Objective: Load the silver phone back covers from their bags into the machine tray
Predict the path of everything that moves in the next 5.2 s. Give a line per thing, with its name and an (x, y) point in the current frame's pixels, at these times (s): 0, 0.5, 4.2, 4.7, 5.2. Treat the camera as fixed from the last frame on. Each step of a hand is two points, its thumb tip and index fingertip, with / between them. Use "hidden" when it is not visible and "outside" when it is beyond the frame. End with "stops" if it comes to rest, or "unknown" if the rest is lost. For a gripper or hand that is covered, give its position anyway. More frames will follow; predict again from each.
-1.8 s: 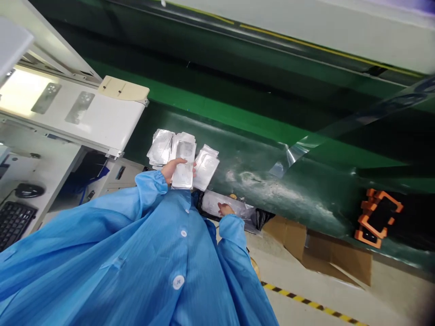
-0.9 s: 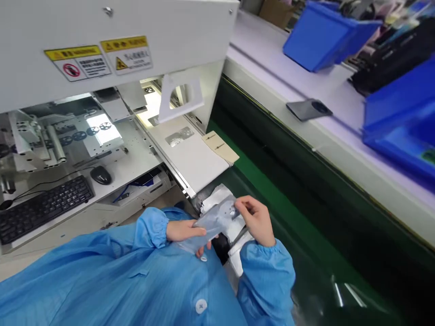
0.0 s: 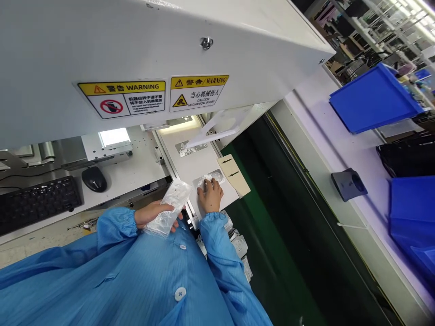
clear bag of silver covers: (169, 207) (179, 209) hidden hidden hidden
left hand: (178, 206)/(185, 206) (186, 211)/(194, 211) (238, 278)/(237, 268) (241, 279)/(238, 272) unknown
right hand: (201, 188)/(206, 180) (208, 186)/(205, 182) outside outside outside

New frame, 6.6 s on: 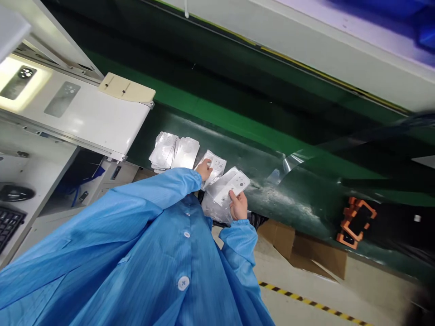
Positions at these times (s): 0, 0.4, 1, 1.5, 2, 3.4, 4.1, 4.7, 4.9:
clear bag of silver covers: (227, 189) (209, 182) (101, 165) (68, 162) (54, 154) (37, 144) (39, 150) (47, 158) (46, 157)
silver phone back cover: hidden hidden hidden hidden hidden hidden hidden (61, 128) (110, 118)
left hand: (216, 168)/(214, 161) (209, 167)/(211, 171) (94, 157)/(114, 160) (56, 152)/(85, 152) (40, 151)/(69, 149) (12, 142)/(45, 134) (26, 144)/(52, 147) (27, 152)/(54, 151) (24, 157)/(53, 154)
right hand: (230, 190)/(231, 186) (211, 184)/(212, 179) (109, 146)/(122, 152) (64, 142)/(72, 135) (44, 126)/(65, 133) (30, 105)/(46, 112) (16, 119)/(40, 125) (49, 93)/(65, 101) (102, 90)/(113, 96)

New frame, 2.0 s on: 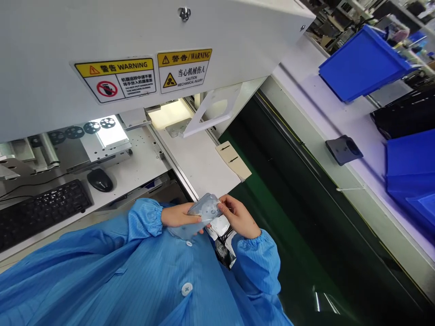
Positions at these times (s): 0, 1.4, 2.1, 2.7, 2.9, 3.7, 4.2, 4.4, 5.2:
clear bag of silver covers: (197, 216) (182, 190) (189, 204) (186, 211) (175, 199) (172, 191) (186, 201) (188, 206) (189, 223)
silver phone back cover: hidden hidden hidden (202, 187) (217, 181) (218, 179) (213, 175) stops
left hand: (204, 221)/(210, 219) (186, 197)/(195, 189) (190, 201)/(196, 206) (186, 206)/(194, 209) (173, 201)/(181, 200) (173, 195)/(179, 191) (181, 204)/(188, 204) (184, 210)/(190, 213) (187, 219)/(190, 222)
right hand: (218, 203)/(218, 208) (206, 170)/(202, 171) (203, 185)/(205, 191) (224, 171)/(221, 175) (235, 169)/(232, 171) (207, 187)/(212, 178) (212, 176)/(210, 173) (209, 179)/(207, 182) (240, 210)/(238, 209)

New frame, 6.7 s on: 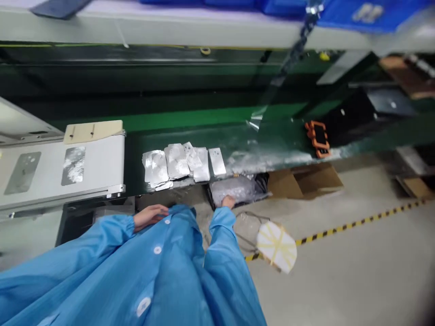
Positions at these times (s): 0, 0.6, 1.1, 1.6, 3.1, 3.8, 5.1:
clear bag of silver covers: (217, 161) (217, 161) (222, 158) (218, 162) (208, 171) (124, 195) (70, 196)
left hand: (167, 210)/(168, 209) (169, 204)/(169, 205) (185, 195)/(186, 195) (208, 174)/(209, 170) (192, 175)/(196, 169) (107, 196)/(121, 185) (44, 197)/(62, 182)

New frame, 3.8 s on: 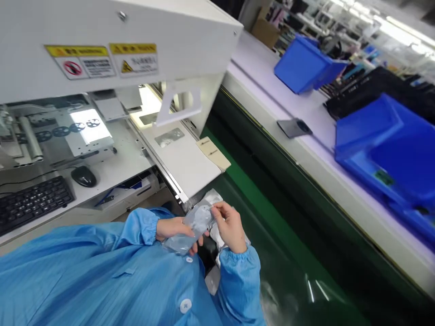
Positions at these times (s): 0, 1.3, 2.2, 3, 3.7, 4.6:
clear bag of silver covers: (190, 228) (168, 179) (194, 209) hidden hidden hidden
left hand: (195, 237)/(205, 236) (171, 185)/(183, 183) (200, 217)/(200, 218) (206, 279)/(200, 269) (190, 276)/(185, 271) (205, 317)/(201, 313)
right hand: (212, 206)/(210, 207) (186, 159)/(186, 165) (224, 199)/(225, 198) (243, 311)/(244, 312) (220, 315)/(221, 325) (209, 308)/(226, 314)

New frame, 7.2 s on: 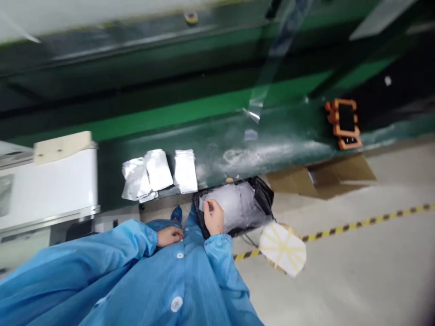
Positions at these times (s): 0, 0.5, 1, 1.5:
clear bag of silver covers: (186, 171) (189, 170) (94, 208) (43, 245)
left hand: (184, 241)/(183, 238) (136, 223)/(140, 220) (49, 199)/(81, 194) outside/(21, 230)
right hand: (207, 202)/(205, 202) (187, 177)/(194, 176) (71, 217)/(88, 213) outside/(2, 223)

